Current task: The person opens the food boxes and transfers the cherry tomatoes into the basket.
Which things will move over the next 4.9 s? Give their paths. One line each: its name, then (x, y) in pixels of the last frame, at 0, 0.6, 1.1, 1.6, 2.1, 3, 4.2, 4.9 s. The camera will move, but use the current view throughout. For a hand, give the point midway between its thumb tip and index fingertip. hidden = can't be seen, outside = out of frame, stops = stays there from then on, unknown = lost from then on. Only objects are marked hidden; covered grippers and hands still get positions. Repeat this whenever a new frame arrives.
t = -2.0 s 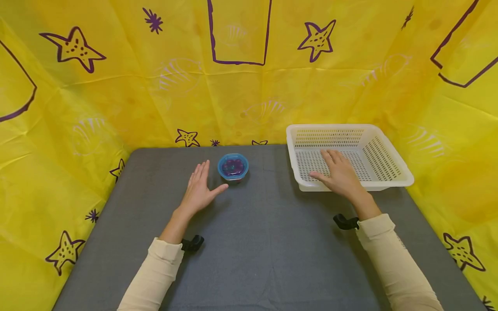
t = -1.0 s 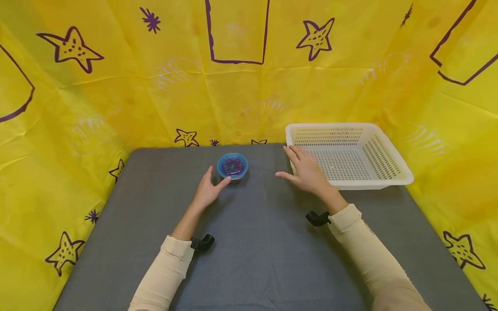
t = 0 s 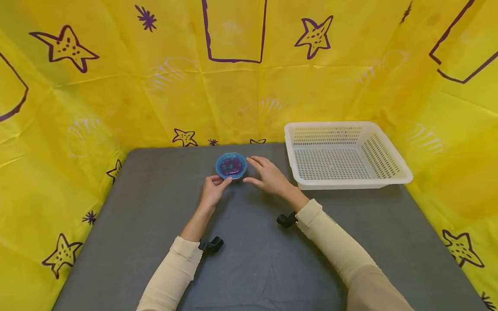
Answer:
right hand: (243, 170) (237, 175) (235, 176) (234, 177) (234, 176) (233, 174) stops

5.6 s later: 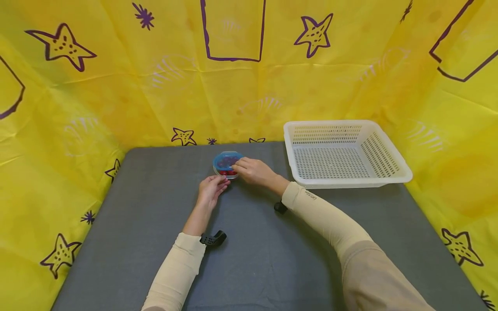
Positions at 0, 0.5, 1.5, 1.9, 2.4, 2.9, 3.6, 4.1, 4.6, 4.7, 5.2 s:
blue plastic lid: (228, 161) (228, 160) (233, 157) (237, 158) (241, 161) (245, 168) (253, 189) (260, 199) (263, 210) (264, 211) (265, 216)
right hand: (231, 171) (232, 166) (237, 155) (241, 153) (244, 152) (250, 156) (255, 174) (262, 183) (265, 193) (265, 195) (267, 201)

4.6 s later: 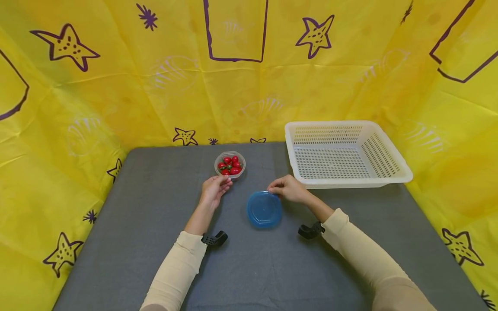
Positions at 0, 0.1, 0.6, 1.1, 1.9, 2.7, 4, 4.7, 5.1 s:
right hand: (266, 193) (267, 194) (269, 201) (270, 203) (271, 202) (264, 191) (242, 169) (237, 167) (234, 169)

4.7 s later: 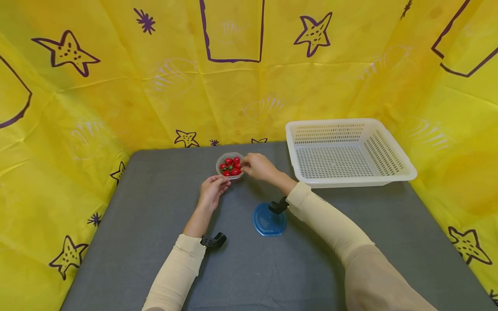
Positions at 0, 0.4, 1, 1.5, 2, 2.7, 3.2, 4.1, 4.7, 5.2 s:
red cherry tomato: hidden hidden hidden hidden hidden hidden (236, 162) (247, 140) (264, 126) (282, 121)
right hand: (237, 168) (235, 170) (232, 171) (232, 173) (231, 174) (230, 172) (231, 169) (244, 142) (262, 128) (281, 122)

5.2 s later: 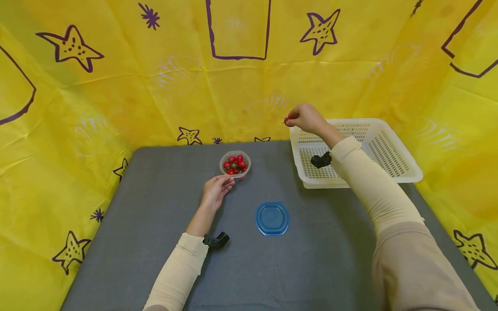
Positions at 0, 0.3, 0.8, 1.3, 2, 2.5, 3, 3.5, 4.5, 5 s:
red cherry tomato: (286, 120) (295, 122) (303, 131) (302, 140) (303, 149) stops
right hand: (285, 121) (294, 123) (303, 132) (302, 142) (301, 148) (300, 140) (295, 128) (271, 129) (235, 152) (235, 164)

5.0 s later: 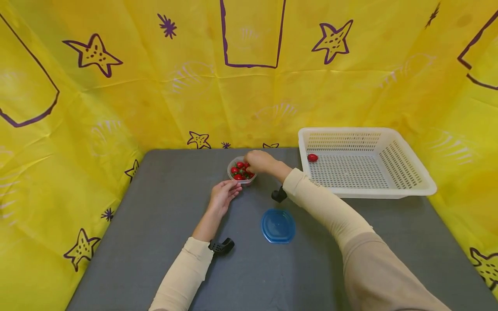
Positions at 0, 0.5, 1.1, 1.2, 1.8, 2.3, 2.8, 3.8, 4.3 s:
red cherry tomato: hidden hidden hidden hidden (251, 160) (256, 149) (270, 137) (305, 132) (315, 139)
right hand: (244, 169) (245, 171) (245, 170) (245, 170) (248, 163) (252, 151) (267, 139) (303, 132) (313, 141)

